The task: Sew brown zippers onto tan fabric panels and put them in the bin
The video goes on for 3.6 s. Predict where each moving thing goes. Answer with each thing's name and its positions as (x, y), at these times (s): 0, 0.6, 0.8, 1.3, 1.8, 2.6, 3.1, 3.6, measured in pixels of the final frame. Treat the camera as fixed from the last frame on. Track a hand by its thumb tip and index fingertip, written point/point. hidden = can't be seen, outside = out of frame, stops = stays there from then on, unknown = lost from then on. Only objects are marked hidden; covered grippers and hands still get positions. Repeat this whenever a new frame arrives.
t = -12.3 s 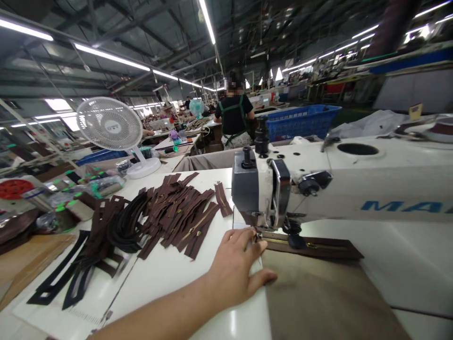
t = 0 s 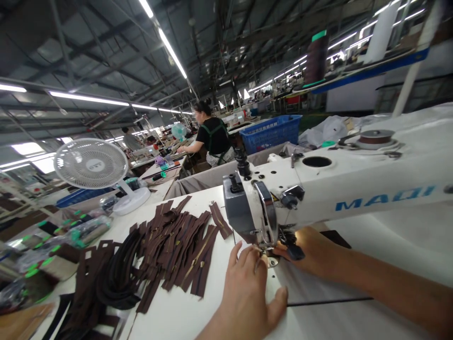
tan fabric panel with brown zipper: (315, 232) (345, 291) (347, 289) (336, 285) (332, 293) (337, 271) (338, 289) (339, 306)
metal thread snips: hidden (291, 303) (290, 304) (312, 336) (299, 312) (277, 274) hidden hidden
left hand: (286, 291)/(275, 264) (276, 284)/(275, 272) (277, 285)/(274, 272) (287, 309)/(281, 291) outside/(290, 314) (271, 277)/(267, 274) (286, 291)/(276, 272) outside
right hand: (277, 245)/(281, 254) (311, 299)/(277, 278) (312, 299)/(277, 277) (319, 325)/(281, 302) unknown

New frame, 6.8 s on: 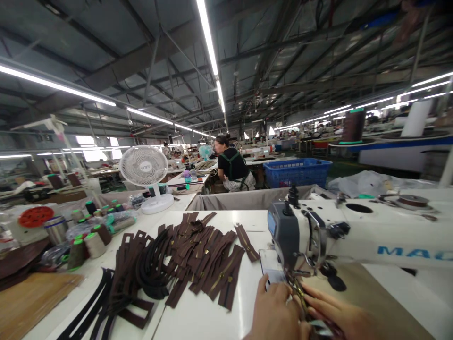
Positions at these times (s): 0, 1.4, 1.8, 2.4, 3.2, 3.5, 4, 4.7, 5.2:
tan fabric panel with brown zipper: (354, 300) (361, 300) (356, 296) (361, 291) (361, 292) (361, 291) (363, 292) (360, 295) (349, 282)
metal thread snips: (322, 328) (318, 316) (323, 306) hidden hidden hidden hidden (327, 330) (319, 318)
left hand: (312, 329)/(302, 306) (309, 324)/(303, 301) (305, 321)/(300, 302) (305, 317)/(310, 309) (305, 315)/(310, 308) (305, 316)/(311, 308) (305, 315)/(311, 306) (298, 308)/(302, 315) (297, 309)/(303, 320)
right hand: (316, 311)/(294, 296) (321, 314)/(295, 294) (309, 302)/(299, 287) (316, 295)/(309, 299) (312, 289)/(302, 290) (311, 290)/(304, 292) (303, 268)/(304, 278) (318, 321)/(300, 308) (313, 306)/(302, 309)

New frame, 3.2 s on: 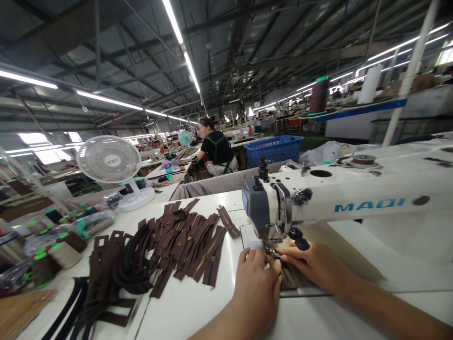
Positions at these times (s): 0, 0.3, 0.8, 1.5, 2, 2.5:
tan fabric panel with brown zipper: (322, 247) (322, 247) (324, 247) (321, 250) (314, 242) (308, 240)
metal thread snips: hidden hidden hidden (297, 284) (290, 277) (286, 265)
left hand: (278, 277)/(283, 270) (279, 278)/(284, 269) (279, 277)/(283, 268) (274, 272)/(277, 277) (272, 274)/(278, 281) (270, 267)/(275, 266)
right hand: (284, 254)/(277, 256) (284, 255)/(279, 257) (278, 237)/(279, 245) (290, 279)/(275, 272) (286, 268)/(277, 272) (283, 255)/(272, 255)

